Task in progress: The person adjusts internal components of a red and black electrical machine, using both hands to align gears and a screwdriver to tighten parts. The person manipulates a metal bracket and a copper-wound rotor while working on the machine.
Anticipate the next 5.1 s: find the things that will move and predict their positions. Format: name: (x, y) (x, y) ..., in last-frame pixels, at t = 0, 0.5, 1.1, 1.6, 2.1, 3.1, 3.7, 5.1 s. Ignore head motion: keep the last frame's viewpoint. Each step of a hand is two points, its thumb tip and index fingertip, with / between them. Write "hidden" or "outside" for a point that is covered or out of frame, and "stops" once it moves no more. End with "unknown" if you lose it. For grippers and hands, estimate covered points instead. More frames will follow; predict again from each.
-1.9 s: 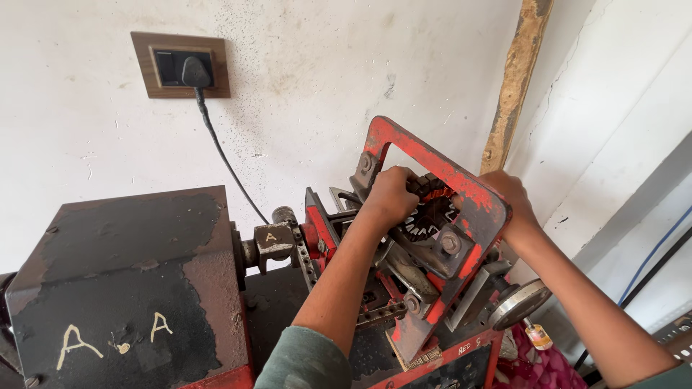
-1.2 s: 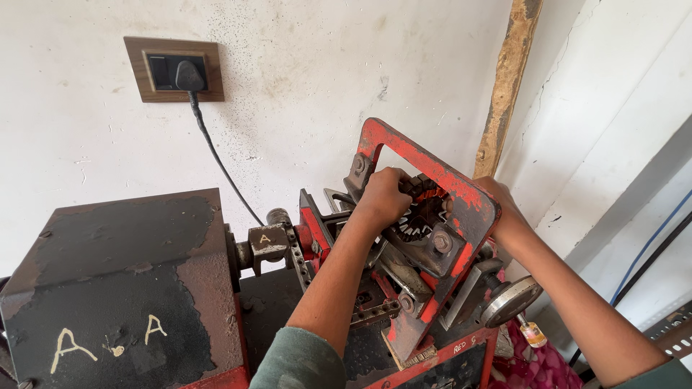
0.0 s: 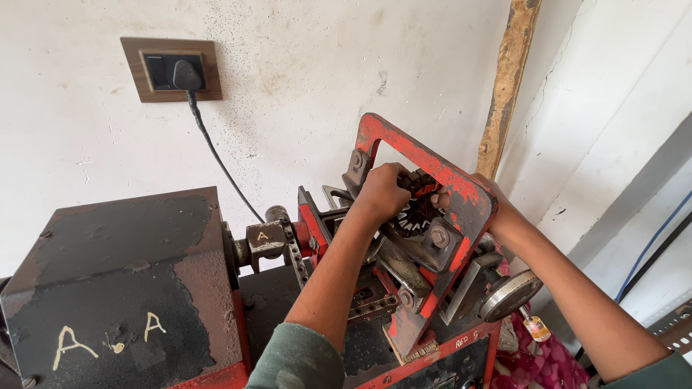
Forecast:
copper-wound slotted rotor: (414, 203) (449, 192) (455, 149) (490, 126) (660, 123) outside outside outside
left hand: (391, 196)/(395, 181) (437, 189)/(441, 172) (437, 137)/(437, 126) (481, 110)/(475, 96) (641, 97)/(601, 83) outside outside outside
right hand: (428, 197)/(431, 200) (497, 207)/(497, 202) (483, 132)/(482, 133) (556, 120)/(556, 125) outside outside outside outside

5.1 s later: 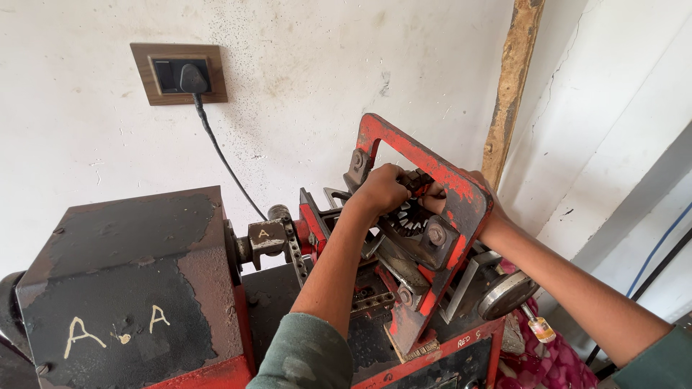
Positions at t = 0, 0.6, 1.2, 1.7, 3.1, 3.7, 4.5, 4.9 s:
copper-wound slotted rotor: (413, 203) (438, 193) (421, 187) (418, 182) (471, 169) (447, 158) (458, 165) (481, 168)
left hand: (406, 196)/(408, 184) (425, 185)/(426, 173) (414, 180)/(411, 167) (409, 179)/(406, 163) (461, 172)/(454, 150) (439, 163)/(430, 139) (448, 171)/(428, 157) (471, 174)/(452, 161)
right hand: (430, 204)/(434, 203) (453, 192)/(460, 195) (438, 192)/(451, 193) (439, 162)/(451, 160) (504, 162)/(504, 144) (477, 151)/(480, 150) (483, 159)/(494, 161) (516, 158)/(532, 169)

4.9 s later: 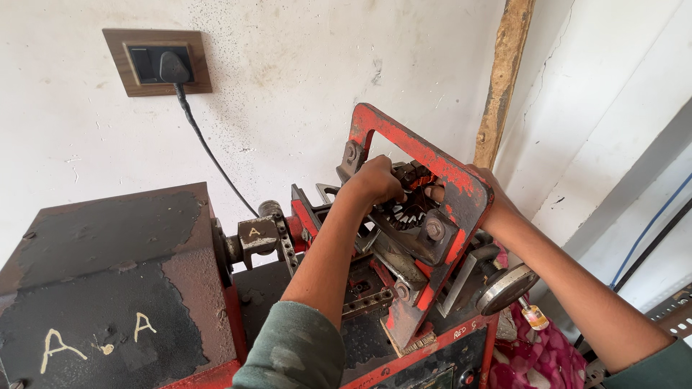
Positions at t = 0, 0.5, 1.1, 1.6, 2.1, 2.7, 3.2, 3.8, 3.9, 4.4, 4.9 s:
copper-wound slotted rotor: (410, 196) (400, 193) (387, 181) (388, 180) (383, 185) (371, 179) (368, 184) (363, 179) (364, 180) (354, 178) (349, 176)
left hand: (404, 199)/(392, 187) (395, 199)/(384, 190) (385, 190)/(379, 179) (385, 189)/(380, 179) (384, 173)/(379, 164) (358, 174)/(358, 165) (353, 175)/(347, 170) (324, 183)/(317, 181) (322, 186)/(315, 190) (332, 194)/(319, 197) (325, 195)/(309, 194)
right hand: (430, 192)/(444, 198) (420, 203)/(422, 202) (409, 195)/(408, 192) (406, 182)/(413, 176) (421, 161)/(424, 159) (432, 194)/(433, 187) (371, 168)/(370, 150) (358, 169)/(374, 163) (358, 170)/(374, 163) (355, 170)/(372, 165) (350, 168)/(371, 172)

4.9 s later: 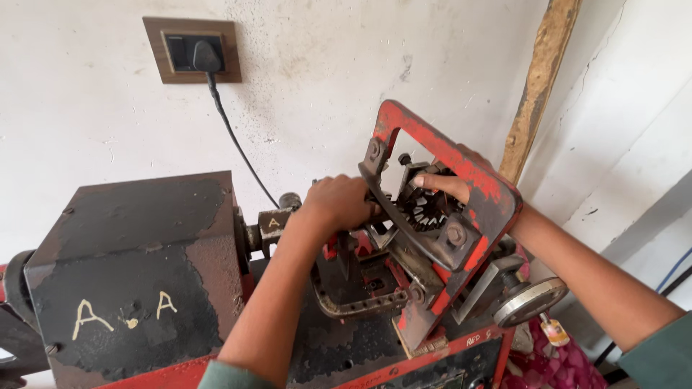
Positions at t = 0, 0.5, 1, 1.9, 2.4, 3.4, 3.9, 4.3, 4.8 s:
copper-wound slotted rotor: (427, 201) (429, 196) (425, 190) (446, 203) (457, 216) (458, 225) stops
metal wire-guide bracket: (373, 221) (372, 218) (371, 214) (389, 226) (390, 234) (353, 235) (329, 245) (307, 246) (299, 243)
left hand: (378, 213)/(356, 209) (376, 205)/(361, 203) (374, 200)/(358, 198) (388, 213)/(368, 211) (389, 218)/(373, 211) (402, 257)/(406, 257) (372, 277)/(369, 275) (326, 265)/(347, 261) (341, 277)/(332, 262)
right hand: (414, 183)/(437, 187) (413, 177)/(431, 186) (413, 175)/(433, 182) (426, 179)/(426, 176) (437, 184)/(432, 181) (472, 300)/(460, 294) (427, 289)/(415, 291) (405, 280)/(396, 287) (393, 269)/(385, 285)

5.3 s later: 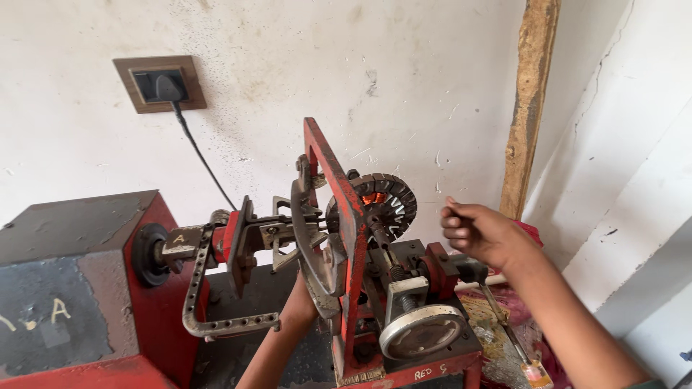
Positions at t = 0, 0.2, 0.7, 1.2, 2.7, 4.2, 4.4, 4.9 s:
screwdriver with clear orange handle: (512, 340) (512, 340) (512, 340) (512, 340) (546, 355) (542, 257) (545, 247) (576, 261)
metal wire-guide bracket: (281, 232) (284, 232) (292, 231) (309, 230) (291, 239) (291, 239) (291, 239) (304, 240)
thin copper wire: (431, 203) (437, 209) (412, 217) hidden hidden hidden hidden hidden
left hand: (328, 274)/(322, 256) (332, 272)/(334, 261) (352, 250)/(357, 253) (351, 251)/(341, 236) (345, 351)/(337, 324) (422, 358)/(430, 360) (301, 320)/(310, 321) (338, 268)/(343, 260)
right hand: (450, 202)/(452, 217) (461, 208)/(461, 223) (422, 219)/(418, 220) (393, 217)/(404, 193) (561, 363)/(549, 370) (563, 221)/(576, 232) (564, 207)/(574, 222) (602, 226)/(611, 242)

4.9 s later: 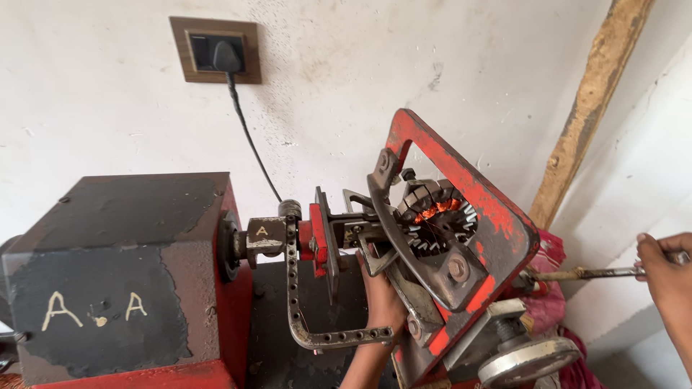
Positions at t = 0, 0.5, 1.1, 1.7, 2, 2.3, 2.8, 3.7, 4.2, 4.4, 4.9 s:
screwdriver with clear orange handle: (611, 272) (603, 270) (592, 250) (544, 223) (538, 228) (532, 221) (522, 221) (519, 221) (530, 184) (530, 194) (530, 194)
metal wire-guide bracket: (363, 230) (362, 236) (359, 232) (353, 233) (352, 234) (346, 243) (342, 247) (342, 247) (356, 236) (356, 236) (371, 232)
left hand: (377, 260)/(378, 252) (370, 256)/(394, 264) (364, 253)/(396, 267) (386, 267)/(388, 265) (394, 272)/(395, 267) (385, 281)/(384, 272) (374, 287)/(372, 279) (346, 279)/(377, 281) (395, 263)/(373, 245) (382, 258)/(380, 243) (387, 258)/(388, 241)
right hand: (644, 241)/(650, 257) (628, 231)/(634, 251) (610, 214)/(623, 229) (550, 166)/(555, 178) (553, 162)/(558, 173) (533, 162)/(540, 177) (518, 165)/(528, 171) (515, 168)/(525, 169) (487, 194)/(505, 165) (480, 210)/(479, 186) (412, 204)/(405, 188)

